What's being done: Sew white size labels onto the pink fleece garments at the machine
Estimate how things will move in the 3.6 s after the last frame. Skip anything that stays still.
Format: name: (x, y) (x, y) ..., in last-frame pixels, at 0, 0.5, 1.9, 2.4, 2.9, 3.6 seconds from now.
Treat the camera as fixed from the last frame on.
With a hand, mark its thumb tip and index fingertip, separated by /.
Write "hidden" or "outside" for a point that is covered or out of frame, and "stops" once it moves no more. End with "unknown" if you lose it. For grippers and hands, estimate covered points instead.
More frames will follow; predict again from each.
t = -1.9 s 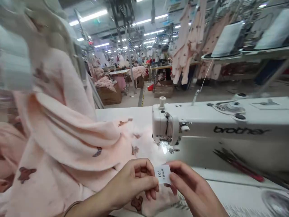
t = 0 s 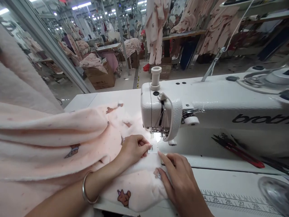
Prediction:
white size label: (153, 149) (153, 149) (154, 149) (152, 138) (151, 138) (152, 135)
pink fleece garment: (81, 148) (81, 147) (80, 147) (81, 138) (81, 138) (84, 135)
left hand: (151, 144)/(149, 148) (151, 145)/(148, 148) (147, 168)/(154, 154) (142, 157)/(150, 144) (141, 154)/(149, 143) (140, 145)/(147, 138)
right hand: (163, 168)/(160, 153) (163, 169)/(157, 152) (167, 161)/(159, 150) (170, 148)/(157, 141) (165, 155)/(153, 143) (173, 157)/(155, 141)

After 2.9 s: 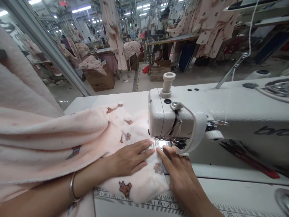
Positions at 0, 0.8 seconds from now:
left hand: (146, 163)/(154, 151) (145, 153)/(152, 145)
right hand: (172, 164)/(158, 150) (181, 167)/(161, 149)

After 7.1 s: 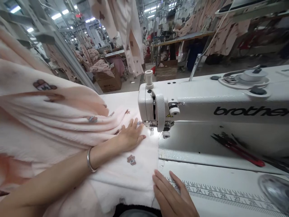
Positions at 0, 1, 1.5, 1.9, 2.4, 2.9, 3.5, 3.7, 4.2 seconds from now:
white size label: hidden hidden hidden (132, 141) (138, 152) (148, 133) (154, 143) stops
pink fleece garment: (77, 133) (66, 133) (66, 133) (66, 133) (66, 133) (80, 131) (93, 129) (94, 130) (95, 130)
left hand: (145, 135)/(143, 127) (70, 40)/(68, 36) (37, 16)/(35, 24) (132, 140)/(125, 143) (131, 143)/(128, 147) (145, 135)/(146, 138) (153, 139)/(151, 143) (153, 141)/(151, 144) (153, 141)/(150, 145)

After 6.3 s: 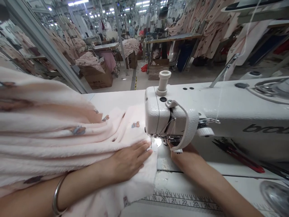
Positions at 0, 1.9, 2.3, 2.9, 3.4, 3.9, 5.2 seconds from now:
white size label: (153, 146) hidden (140, 159) stops
pink fleece garment: (75, 143) (59, 141) (37, 151) (24, 163) (53, 151) (73, 146) (74, 145)
left hand: (144, 165)/(151, 152) (145, 139)/(149, 138) unknown
right hand: (171, 140)/(160, 136) (156, 180)/(140, 168) outside/(125, 210) (143, 207)/(129, 201) (150, 175)/(145, 161) (157, 159)/(152, 149) (160, 157)/(154, 145)

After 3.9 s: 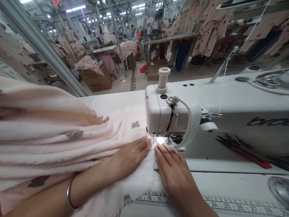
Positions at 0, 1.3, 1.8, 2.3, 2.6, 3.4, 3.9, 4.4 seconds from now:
pink fleece garment: (75, 148) (75, 147) (69, 145) (41, 150) (20, 167) outside outside hidden
left hand: (147, 153)/(153, 145) (145, 149)/(153, 143) (144, 145)/(151, 142) unknown
right hand: (160, 159)/(154, 148) (164, 157)/(156, 145) (165, 162)/(157, 147) (151, 195)/(140, 196) (148, 193)/(142, 202) (160, 189)/(149, 192) (163, 181)/(166, 188) (195, 208)/(187, 195)

